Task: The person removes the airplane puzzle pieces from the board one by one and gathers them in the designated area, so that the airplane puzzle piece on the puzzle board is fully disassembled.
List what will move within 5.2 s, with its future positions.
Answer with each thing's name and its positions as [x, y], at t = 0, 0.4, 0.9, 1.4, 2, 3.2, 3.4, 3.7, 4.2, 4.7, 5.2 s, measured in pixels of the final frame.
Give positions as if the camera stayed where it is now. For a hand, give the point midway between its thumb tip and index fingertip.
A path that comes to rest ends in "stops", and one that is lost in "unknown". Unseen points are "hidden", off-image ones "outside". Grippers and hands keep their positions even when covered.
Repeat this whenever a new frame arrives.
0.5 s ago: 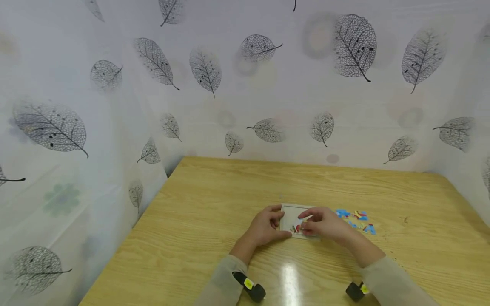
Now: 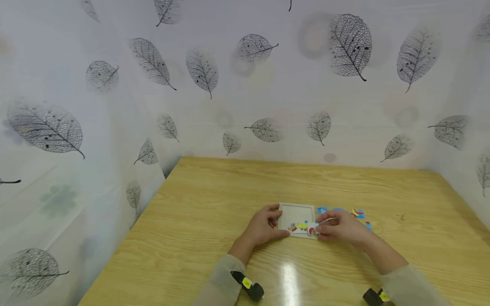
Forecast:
white puzzle piece with red patch: [313, 229] [323, 236] stops
puzzle piece with red and yellow stripes: [296, 227] [296, 227] [296, 227] [296, 227] [296, 227] [295, 227] [295, 228] [296, 226] [299, 226] [316, 232] [339, 237]
right hand: [318, 226] [326, 234] [326, 237] [326, 237] [316, 229] [299, 229] [299, 229] [300, 226] [305, 224] [323, 231] [345, 235]

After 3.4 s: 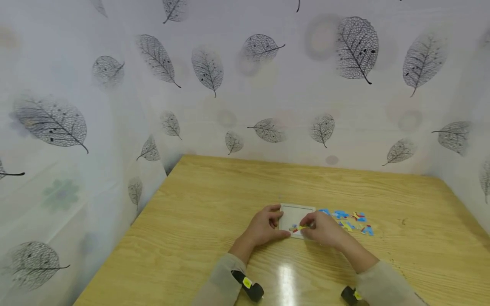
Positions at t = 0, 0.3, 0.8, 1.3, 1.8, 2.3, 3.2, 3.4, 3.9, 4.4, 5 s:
puzzle piece with red and yellow stripes: [297, 229] [298, 227] [302, 227] [318, 234] [341, 240] [348, 240] hidden hidden hidden hidden hidden
white, yellow and blue puzzle piece: [309, 228] [309, 228] [309, 228] [309, 228] [309, 228] [309, 228] [309, 228] [309, 228] [309, 228] [313, 229] [323, 228]
right hand: [301, 230] [302, 228] [308, 226] [325, 233] [347, 237] [351, 240] [330, 232] [317, 228] [306, 231] [312, 226] [326, 225]

